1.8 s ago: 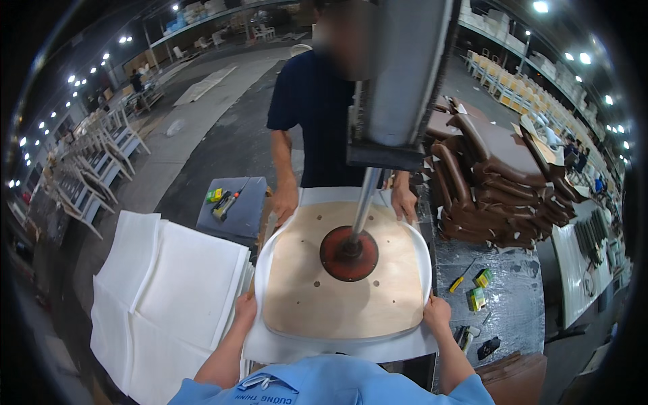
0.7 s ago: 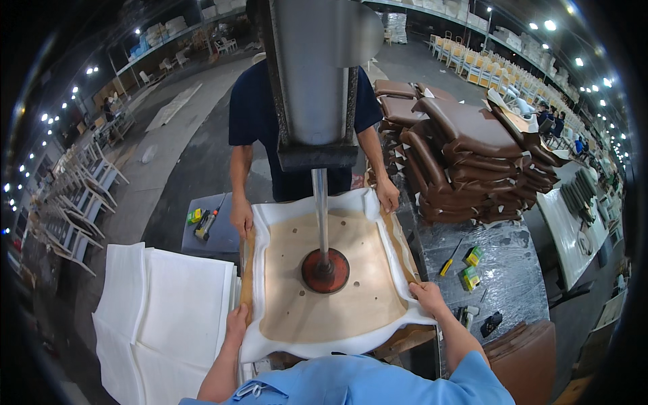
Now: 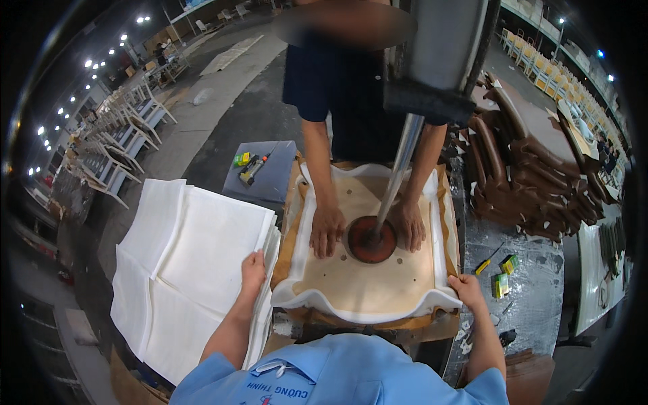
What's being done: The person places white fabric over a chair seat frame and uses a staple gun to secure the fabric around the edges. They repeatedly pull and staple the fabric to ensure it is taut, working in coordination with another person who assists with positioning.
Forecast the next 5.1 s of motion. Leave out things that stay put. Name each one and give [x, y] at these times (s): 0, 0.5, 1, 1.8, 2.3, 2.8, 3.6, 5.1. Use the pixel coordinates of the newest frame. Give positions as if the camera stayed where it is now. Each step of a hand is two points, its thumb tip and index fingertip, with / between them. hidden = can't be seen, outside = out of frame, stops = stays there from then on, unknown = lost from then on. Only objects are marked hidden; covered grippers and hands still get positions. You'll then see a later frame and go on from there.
plywood chair seat with white padding and brown leather cover: [367, 248] [370, 250] [374, 244] [382, 247] [368, 250] stops
left hand: [263, 248]/[267, 260] [329, 306]/[317, 305] [345, 273]/[338, 268] [326, 254]/[329, 243] [267, 278]/[272, 275] [300, 307]/[312, 314] [293, 299]/[307, 316] [351, 307]/[364, 328]
right hand: [449, 277]/[449, 286] [398, 300]/[404, 297] [406, 256]/[411, 248] [424, 262]/[440, 247] [450, 267]/[445, 261] [369, 327]/[357, 328] [351, 301]/[330, 320] [388, 307]/[375, 331]

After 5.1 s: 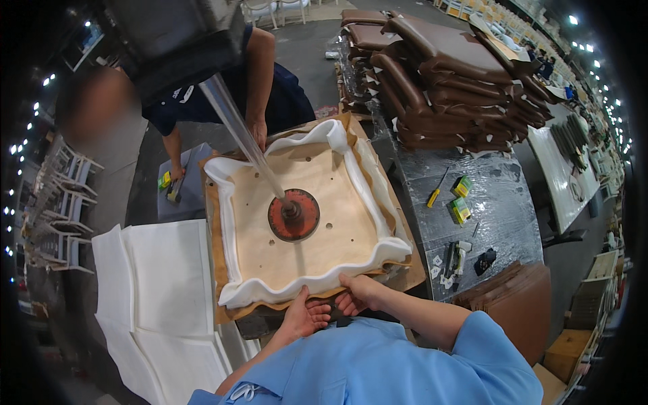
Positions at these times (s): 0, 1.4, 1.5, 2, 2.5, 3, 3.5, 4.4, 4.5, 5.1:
left hand: [303, 286]/[326, 302] [305, 285]/[331, 296] [308, 288]/[330, 298] [262, 310]/[282, 316] [259, 304]/[279, 313] [285, 326]/[300, 328] [301, 299]/[307, 302] [351, 315]/[351, 318] [353, 315]/[353, 318] [434, 267]/[441, 274]
right hand: [339, 274]/[336, 301] [377, 260]/[382, 280] [377, 262]/[381, 277] [369, 270]/[363, 293] [337, 282]/[328, 298] [377, 310]/[368, 315] [419, 326]/[414, 329] [454, 260]/[462, 256] [453, 260]/[461, 255] [471, 245]/[446, 247]

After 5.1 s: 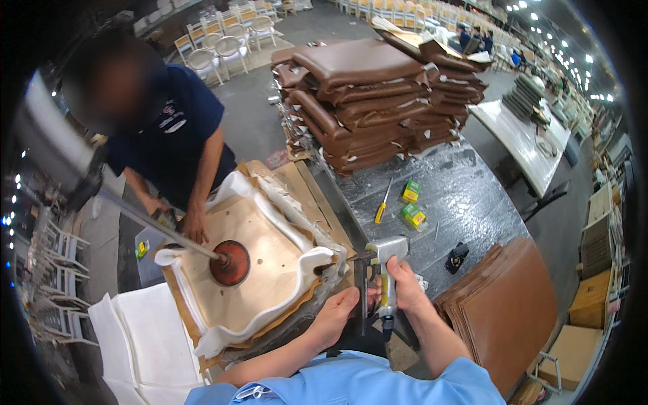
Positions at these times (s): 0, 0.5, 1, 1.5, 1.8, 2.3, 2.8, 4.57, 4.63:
grey pneumatic staple gun: [383, 268] [325, 298] [338, 307] [382, 323] [357, 313] [327, 292] [310, 278] stops
square wooden turntable with padded seat mould: [299, 228] [299, 228] [299, 228] [250, 280] [251, 278] [243, 281] stops
left hand: [352, 288]/[370, 292] [329, 342]/[326, 319] [332, 327]/[324, 308] [319, 324]/[310, 308] [305, 299]/[296, 293] [297, 295]/[294, 293] [297, 286]/[293, 285] stops
right hand: [391, 256]/[372, 263] [347, 266]/[323, 285] [357, 289]/[333, 290] [367, 340]/[374, 314] [341, 325]/[348, 301] [317, 303]/[318, 289] [299, 289]/[305, 279] stops

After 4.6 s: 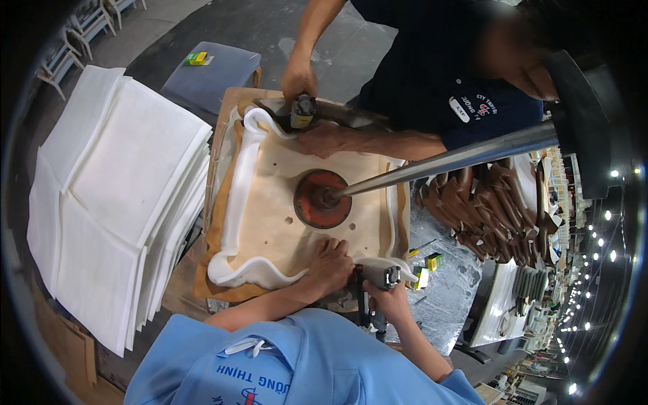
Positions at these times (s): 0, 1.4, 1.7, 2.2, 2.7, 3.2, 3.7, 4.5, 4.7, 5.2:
plywood chair seat with white padding and brown leather cover: [316, 205] [323, 206] [323, 204] [321, 204] [314, 195] [306, 190] [321, 201] [324, 204] [323, 203] [321, 200]
grey pneumatic staple gun: [378, 282] [364, 291] [363, 290] [365, 298] [326, 301] [322, 293] [333, 307] [375, 292] [376, 285] [375, 278]
left hand: [351, 268]/[346, 267] [283, 284]/[279, 277] [284, 281]/[278, 272] [293, 284]/[289, 278] [298, 273]/[291, 269] [301, 271]/[293, 270] [305, 265]/[301, 260] [348, 268]/[343, 263] stops
right hand: [365, 283]/[369, 280] [349, 295]/[366, 274] [349, 292]/[366, 275] [350, 298]/[366, 284] [308, 303]/[318, 290] [303, 294]/[318, 278] [314, 305]/[330, 287] [363, 292]/[369, 284] [363, 288]/[367, 283] [362, 281]/[365, 275]

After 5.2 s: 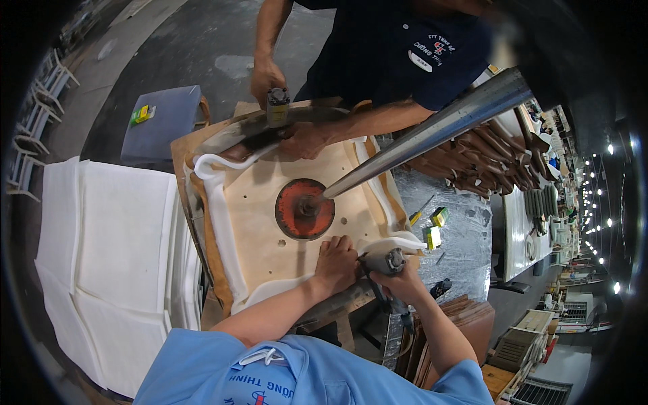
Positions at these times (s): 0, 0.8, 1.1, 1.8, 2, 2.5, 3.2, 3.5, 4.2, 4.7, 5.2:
grey pneumatic staple gun: [384, 266] [381, 270] [377, 270] [373, 273] [377, 271] [369, 275] [365, 280] [373, 281] [363, 284] [369, 283] [359, 282]
left hand: [357, 264]/[353, 258] [352, 268]/[347, 265] [353, 269]/[348, 266] [350, 271]/[344, 267] [347, 276]/[341, 269] [343, 272]/[340, 267] [339, 272]/[336, 271] [329, 270]/[327, 265] [336, 277]/[332, 276] [333, 273]/[330, 270] [331, 270]/[330, 269]
right hand: [371, 274]/[374, 267] [370, 279]/[375, 271] [365, 280]/[371, 264] [359, 280]/[365, 268] [364, 280]/[369, 270] [355, 282]/[361, 268] [353, 289]/[357, 276] [358, 289]/[361, 278] [351, 294]/[355, 279] [354, 292]/[358, 277] [347, 291]/[350, 276]

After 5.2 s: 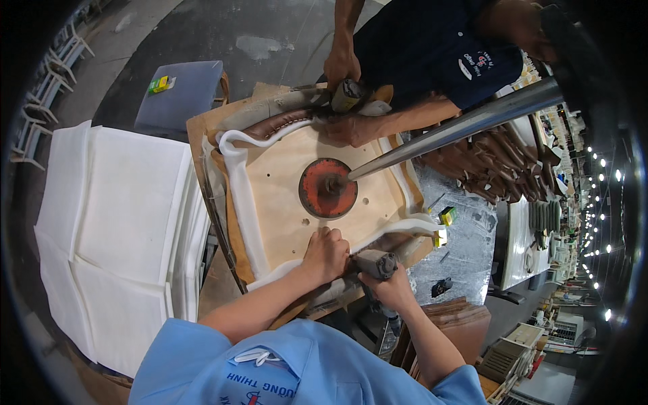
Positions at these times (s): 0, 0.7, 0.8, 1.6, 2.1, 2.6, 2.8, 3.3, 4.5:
grey pneumatic staple gun: [374, 267] [371, 271] [372, 272] [372, 283] [446, 331] [368, 329] [374, 331] [379, 328] [400, 265]
square wooden turntable with padded seat mould: [318, 208] [318, 208] [318, 208] [324, 210] [316, 216] [311, 213] [314, 213] [315, 219] [332, 217]
left hand: [346, 253]/[344, 252] [347, 252]/[345, 251] [347, 251]/[345, 249] [303, 252]/[303, 247] [258, 259]/[255, 253] [248, 248]/[222, 228] [259, 255]/[227, 235] [258, 276]/[259, 259] [290, 293]/[290, 292]
right hand: [361, 275]/[365, 260] [355, 279]/[361, 266] [356, 281]/[361, 269] [350, 290]/[359, 278] [442, 323]/[444, 322] [352, 335]/[371, 315] [357, 336]/[376, 315] [360, 331]/[385, 311] [389, 270]/[390, 259]

